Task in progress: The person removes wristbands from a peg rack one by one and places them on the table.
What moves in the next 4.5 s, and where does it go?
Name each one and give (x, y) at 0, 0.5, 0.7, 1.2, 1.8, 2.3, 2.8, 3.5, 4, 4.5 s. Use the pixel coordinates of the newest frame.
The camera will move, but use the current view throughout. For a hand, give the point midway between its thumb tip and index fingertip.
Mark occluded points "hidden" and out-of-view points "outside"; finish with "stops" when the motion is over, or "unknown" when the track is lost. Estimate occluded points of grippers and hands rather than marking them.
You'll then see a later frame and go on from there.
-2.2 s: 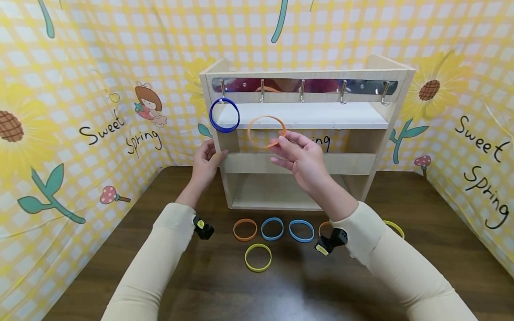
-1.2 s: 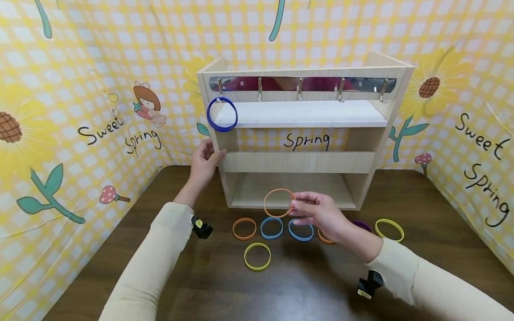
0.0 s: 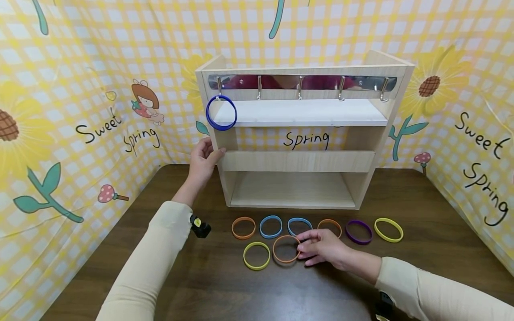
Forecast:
right hand: (288, 242) (287, 245) (287, 245) (287, 246) (280, 218) (259, 186) (238, 145) (224, 124) (223, 121) (222, 120)

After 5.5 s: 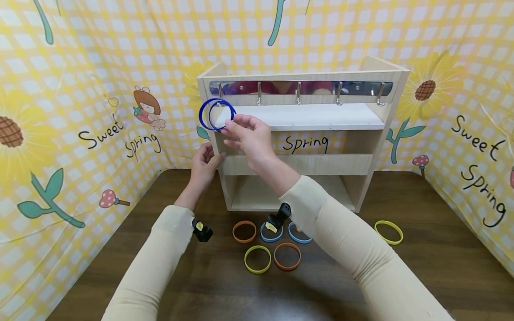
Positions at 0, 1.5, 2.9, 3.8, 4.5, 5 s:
dark blue wristband: (216, 114) (268, 179) (307, 231) (316, 254) stops
right hand: (221, 120) (273, 173) (309, 225) (316, 244) (315, 249) (314, 249)

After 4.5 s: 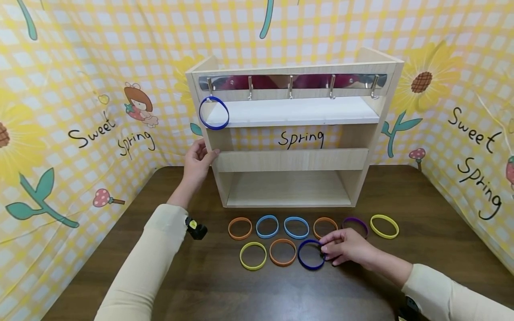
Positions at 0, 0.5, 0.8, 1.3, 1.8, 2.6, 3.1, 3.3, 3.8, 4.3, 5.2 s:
right hand: (310, 245) (309, 246) (309, 246) (309, 241) (295, 215) (256, 165) (238, 138) (230, 130) (221, 123) (216, 124) (216, 118)

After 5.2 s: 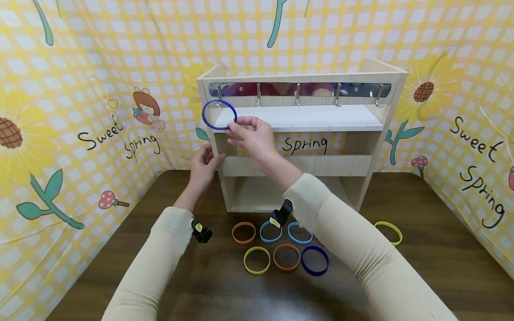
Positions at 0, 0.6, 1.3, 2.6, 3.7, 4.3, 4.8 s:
dark blue wristband: (219, 115) (227, 120) (272, 159) (334, 214) (346, 253) (346, 257) (346, 259)
right hand: (224, 123) (234, 129) (279, 162) (336, 212) (348, 249) (348, 253) (348, 253)

